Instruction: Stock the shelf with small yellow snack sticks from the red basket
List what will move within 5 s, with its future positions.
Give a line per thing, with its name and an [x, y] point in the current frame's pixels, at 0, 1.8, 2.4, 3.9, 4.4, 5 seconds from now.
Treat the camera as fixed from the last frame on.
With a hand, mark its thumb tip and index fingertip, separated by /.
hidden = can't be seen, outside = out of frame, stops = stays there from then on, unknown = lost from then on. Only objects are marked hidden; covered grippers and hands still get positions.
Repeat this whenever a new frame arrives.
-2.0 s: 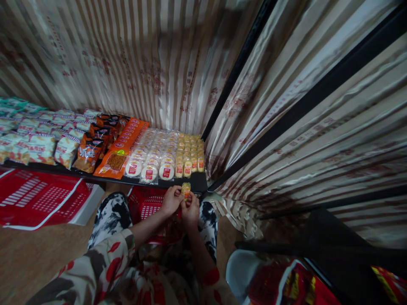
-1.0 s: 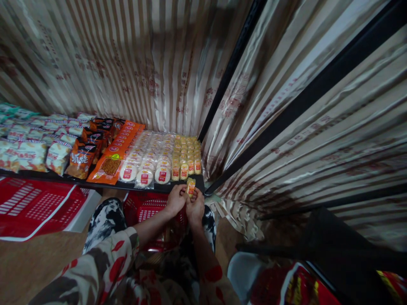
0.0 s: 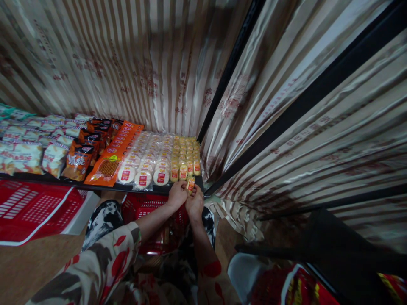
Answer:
small yellow snack stick pack: [190, 184] [191, 174] stops
left hand: [185, 190]/[188, 185] [190, 185]/[193, 183] [189, 185]/[192, 183] [188, 189]/[191, 189] [184, 194]/[188, 195] [178, 184]/[185, 175]

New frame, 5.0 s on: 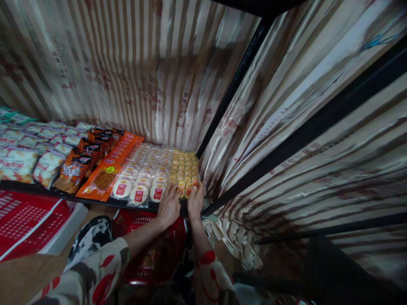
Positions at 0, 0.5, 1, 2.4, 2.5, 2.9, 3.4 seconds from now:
left hand: [176, 202]/[183, 193] [185, 194]/[187, 184] [186, 193]/[187, 184] [185, 192]/[185, 182] [186, 192]/[185, 181] [185, 192]/[185, 182] [187, 187]/[187, 177]
right hand: [196, 189]/[200, 182] [197, 183]/[199, 179] [196, 183]/[197, 179] [196, 179]/[195, 175] [196, 179]/[195, 174] [196, 177]/[198, 172] [197, 173]/[198, 170]

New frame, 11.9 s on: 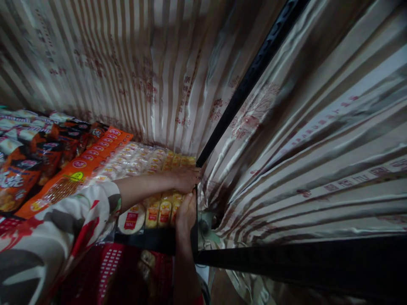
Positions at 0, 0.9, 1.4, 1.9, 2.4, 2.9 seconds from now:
small yellow snack stick pack: [152, 214] [152, 214] [152, 214] [152, 214] [154, 212] [178, 179]
left hand: [195, 188]/[194, 189] [156, 213]/[160, 198] [153, 212]/[156, 199] [153, 210]/[155, 207] [153, 205]/[153, 209] [176, 173]/[177, 172]
right hand: [192, 195]/[194, 189] [189, 202]/[194, 196] [188, 200]/[192, 193] stops

